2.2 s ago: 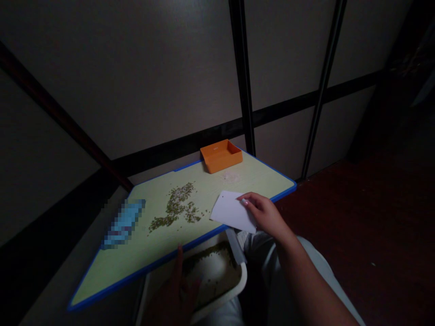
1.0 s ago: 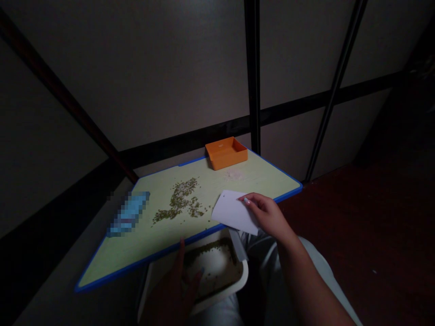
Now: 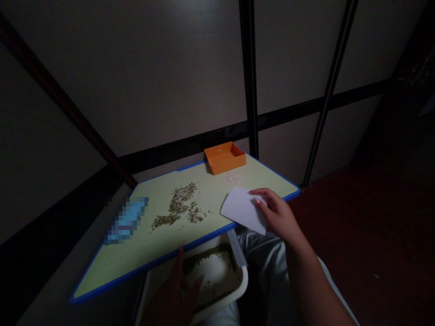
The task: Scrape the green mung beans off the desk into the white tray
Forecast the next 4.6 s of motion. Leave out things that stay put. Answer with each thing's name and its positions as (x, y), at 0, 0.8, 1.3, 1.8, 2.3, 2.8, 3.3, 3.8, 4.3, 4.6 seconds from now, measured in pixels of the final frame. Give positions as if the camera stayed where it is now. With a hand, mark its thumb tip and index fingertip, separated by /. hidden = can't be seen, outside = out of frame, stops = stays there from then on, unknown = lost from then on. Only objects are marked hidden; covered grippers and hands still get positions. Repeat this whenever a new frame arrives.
white plastic scraper card: (243, 210) (233, 211) (232, 212) (231, 211) (224, 215) (224, 221) (204, 243) (216, 231) (216, 231) (219, 226)
right hand: (255, 199)/(250, 195) (242, 204)/(236, 201) (241, 204)/(236, 201) (239, 206)/(235, 199) (232, 211)/(227, 205) (243, 219)/(231, 209) (222, 249)/(210, 248) (234, 240)/(222, 231) (236, 239)/(222, 234) (239, 237)/(227, 229)

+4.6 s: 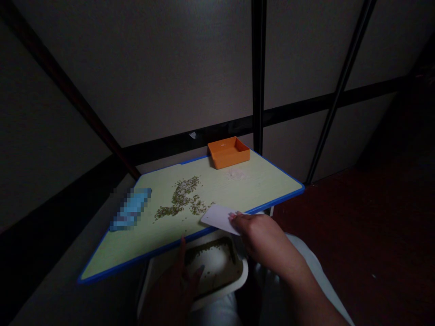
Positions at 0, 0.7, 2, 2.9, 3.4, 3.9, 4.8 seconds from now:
white plastic scraper card: (221, 218) (220, 217) (217, 211) (220, 215) (216, 210) (225, 189) (211, 207)
right hand: (242, 230)/(229, 222) (239, 229)/(226, 221) (239, 218)/(223, 208) (245, 222)/(225, 215) (236, 218)/(220, 211) (240, 195)/(229, 189) (229, 210)/(217, 206)

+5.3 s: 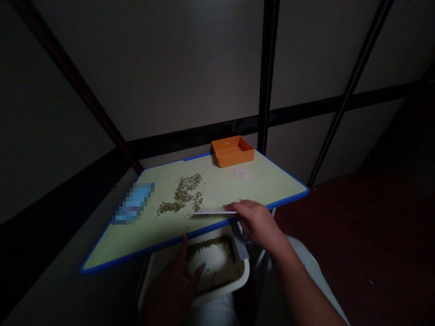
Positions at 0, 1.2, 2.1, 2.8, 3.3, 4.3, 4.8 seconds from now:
white plastic scraper card: (215, 212) (223, 212) (222, 214) (225, 214) (217, 220) (250, 198) (258, 196)
right hand: (235, 212)/(225, 212) (246, 212)/(233, 210) (244, 215)/(231, 212) (247, 216)/(232, 211) (241, 223)/(226, 219) (266, 192)/(261, 182) (277, 191)/(272, 182)

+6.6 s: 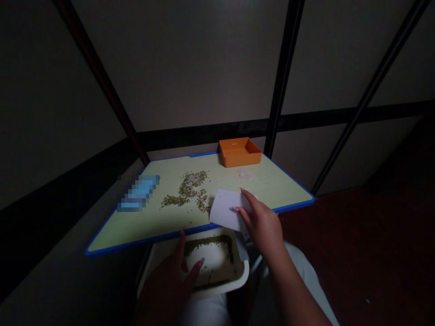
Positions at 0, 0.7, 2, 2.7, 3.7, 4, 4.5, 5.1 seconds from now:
white plastic scraper card: (230, 210) (216, 212) (200, 201) (207, 200) (202, 206) (201, 210) (202, 207) (196, 212)
right hand: (241, 208)/(241, 191) (229, 209)/(228, 195) (208, 195)/(208, 183) (214, 194)/(216, 184) (211, 199)/(212, 188) (212, 202)/(212, 191) (211, 201)/(212, 190) (207, 205)/(206, 193)

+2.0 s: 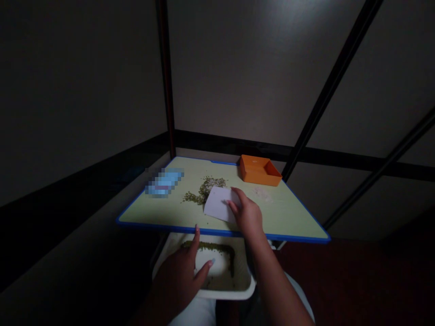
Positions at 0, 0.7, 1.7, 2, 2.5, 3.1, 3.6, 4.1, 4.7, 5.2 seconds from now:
white plastic scraper card: (220, 204) (227, 204) (223, 209) (222, 212) (223, 210) (217, 213) (219, 215) (215, 214) (263, 214) (232, 229)
left hand: (204, 260)/(197, 230) (204, 260)/(197, 229) (204, 261)/(196, 230) (204, 261)/(196, 231) (205, 259)/(196, 230) (204, 259)/(194, 229) (204, 258)/(192, 229) (204, 257)/(192, 229) (202, 257)/(192, 230) (205, 251)/(191, 227)
right hand: (229, 200)/(231, 190) (236, 201)/(239, 193) (233, 205)/(235, 195) (234, 208)/(234, 198) (233, 206)/(235, 197) (228, 209)/(229, 198) (230, 210)/(232, 200) (225, 209)/(226, 199) (273, 211)/(280, 214) (244, 242)/(237, 235)

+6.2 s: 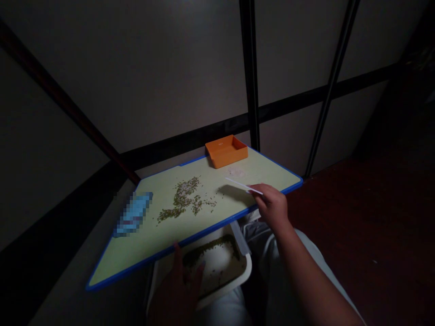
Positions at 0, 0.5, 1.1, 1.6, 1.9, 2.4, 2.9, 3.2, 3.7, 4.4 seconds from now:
white plastic scraper card: (243, 187) (228, 178) (222, 173) (220, 179) (221, 181) (227, 182) (231, 185) (231, 186) (230, 193) (227, 201)
left hand: (195, 261)/(175, 245) (195, 262)/(175, 247) (196, 262)/(175, 246) (197, 262)/(175, 247) (197, 261)/(176, 246) (202, 259)/(178, 243) (207, 255)/(185, 239) stops
right hand: (253, 192)/(244, 192) (236, 176)/(234, 176) (225, 166)/(220, 163) (221, 170)/(215, 167) (223, 171)/(217, 168) (228, 172)/(222, 169) (234, 175)/(227, 171) (234, 177)/(228, 172) (233, 184)/(229, 180) (229, 191)/(226, 187)

